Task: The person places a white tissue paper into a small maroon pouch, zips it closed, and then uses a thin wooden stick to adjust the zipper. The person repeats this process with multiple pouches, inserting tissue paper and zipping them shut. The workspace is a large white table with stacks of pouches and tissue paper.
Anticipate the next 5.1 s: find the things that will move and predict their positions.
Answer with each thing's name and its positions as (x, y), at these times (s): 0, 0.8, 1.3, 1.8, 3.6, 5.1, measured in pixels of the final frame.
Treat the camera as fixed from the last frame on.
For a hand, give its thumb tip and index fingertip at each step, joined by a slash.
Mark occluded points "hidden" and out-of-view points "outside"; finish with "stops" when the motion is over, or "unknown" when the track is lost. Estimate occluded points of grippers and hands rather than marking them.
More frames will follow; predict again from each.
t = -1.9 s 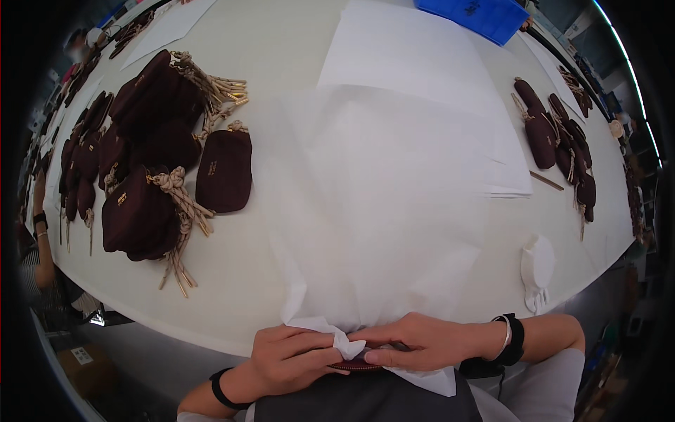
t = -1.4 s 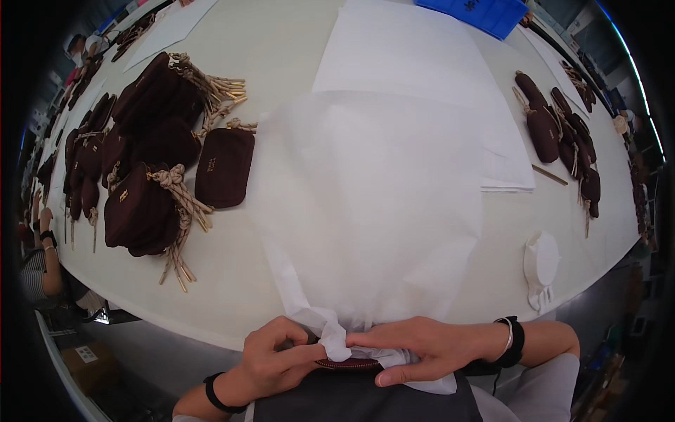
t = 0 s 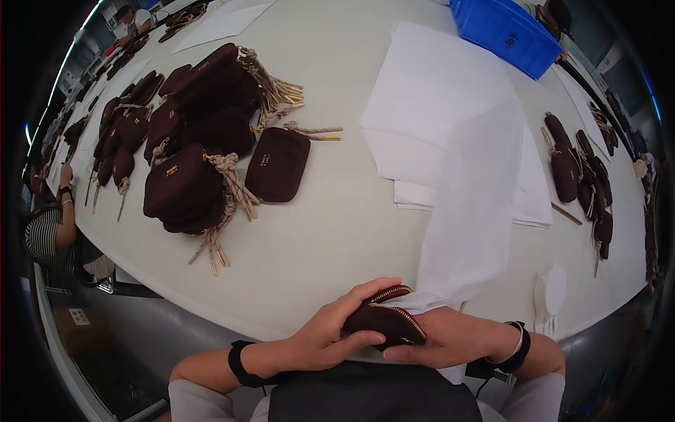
maroon zip pouch: (384, 320) (380, 363) (382, 370) (385, 372) (395, 366) (388, 351)
white tissue paper sheet: (469, 216) (408, 242) (382, 242) (347, 242) (372, 240) (362, 215)
left hand: (381, 340)/(393, 280) (370, 374)/(401, 357) (367, 370)/(406, 348) (359, 384)/(357, 371) (388, 365)/(389, 355) (351, 358)/(344, 355)
right hand: (387, 356)/(382, 340) (384, 383)/(374, 376) (385, 389)/(377, 371) (401, 353)/(380, 342) (413, 374)/(414, 360) (464, 323)/(454, 317)

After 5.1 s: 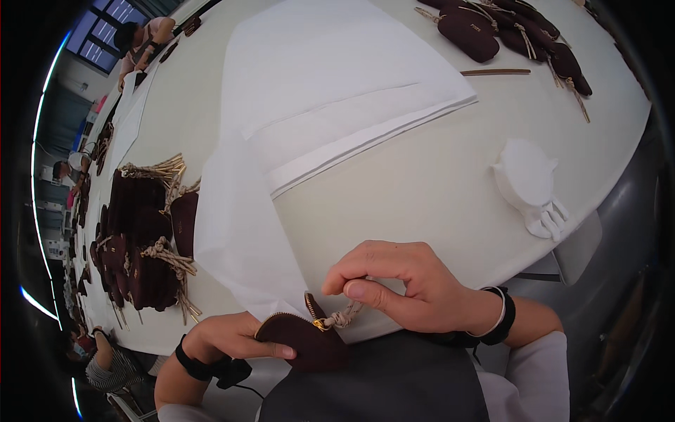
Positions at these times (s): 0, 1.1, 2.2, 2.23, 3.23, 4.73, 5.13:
maroon zip pouch: (303, 340) (316, 339) (271, 248) (273, 246) (308, 254) (307, 247) (343, 295)
white tissue paper sheet: (245, 227) (337, 197) (317, 178) (324, 184) (298, 167) (397, 209) (444, 188)
left hand: (292, 352)/(304, 348) (324, 328)/(324, 321) (272, 297)/(249, 213) (274, 292)/(250, 212) (321, 302)/(274, 210) (251, 273)/(267, 235) (319, 311)/(303, 259)
right hand: (348, 292)/(334, 289) (324, 343)/(322, 320) (286, 260)/(274, 226) (287, 261)/(276, 228) (346, 251)/(305, 220) (344, 234)/(306, 222) (332, 297)/(366, 288)

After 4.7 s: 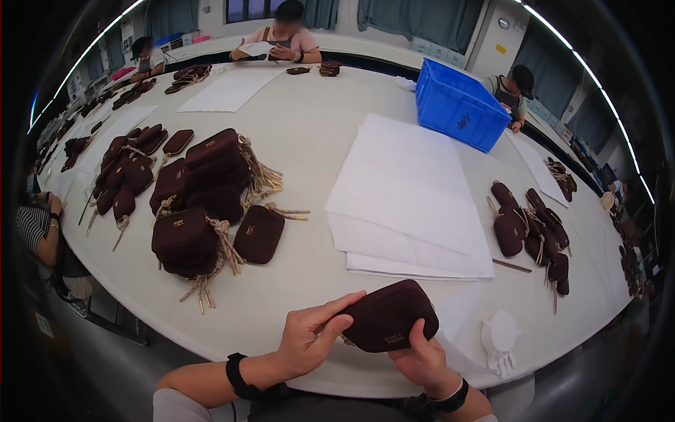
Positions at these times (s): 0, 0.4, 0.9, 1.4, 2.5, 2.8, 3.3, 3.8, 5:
maroon zip pouch: (388, 316) (383, 356) (363, 375) (350, 387) hidden hidden (349, 388) (345, 389) (330, 392)
white tissue paper sheet: (456, 316) (474, 316) (437, 304) (397, 299) (374, 343) (387, 374) (365, 328) (346, 344) (337, 344)
left hand: (343, 313)/(359, 295) (361, 360)/(378, 322) (343, 381)/(364, 363) (338, 389)/(341, 381) (326, 378)/(341, 370) (337, 371)/(356, 364) (339, 381)/(348, 364) (330, 394)/(333, 380) (329, 381)/(325, 377)
right hand: (417, 319)/(385, 302) (380, 353)/(383, 361) (362, 388)/(374, 389) (349, 405)/(348, 402) (402, 374)/(404, 374) (418, 384)/(418, 392) (377, 381)/(359, 361) (369, 397)/(352, 378) (335, 419)/(356, 400)

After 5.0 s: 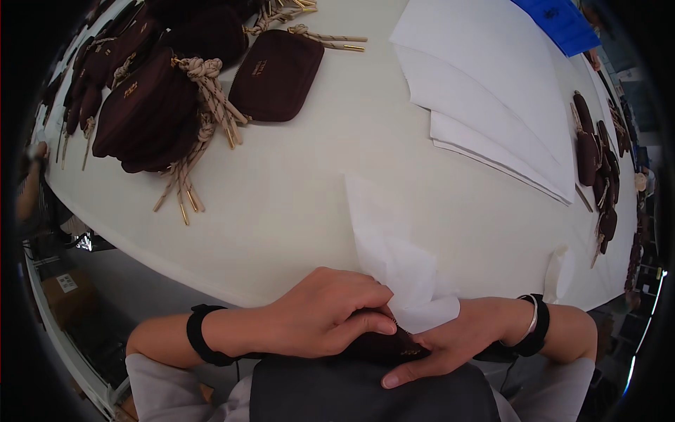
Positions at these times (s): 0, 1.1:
maroon zip pouch: (385, 343) (406, 337)
white tissue paper sheet: (401, 264) (425, 252)
left hand: (388, 330)/(380, 319) (388, 341)/(393, 323)
right hand: (390, 386)/(414, 349) (417, 369)/(395, 329)

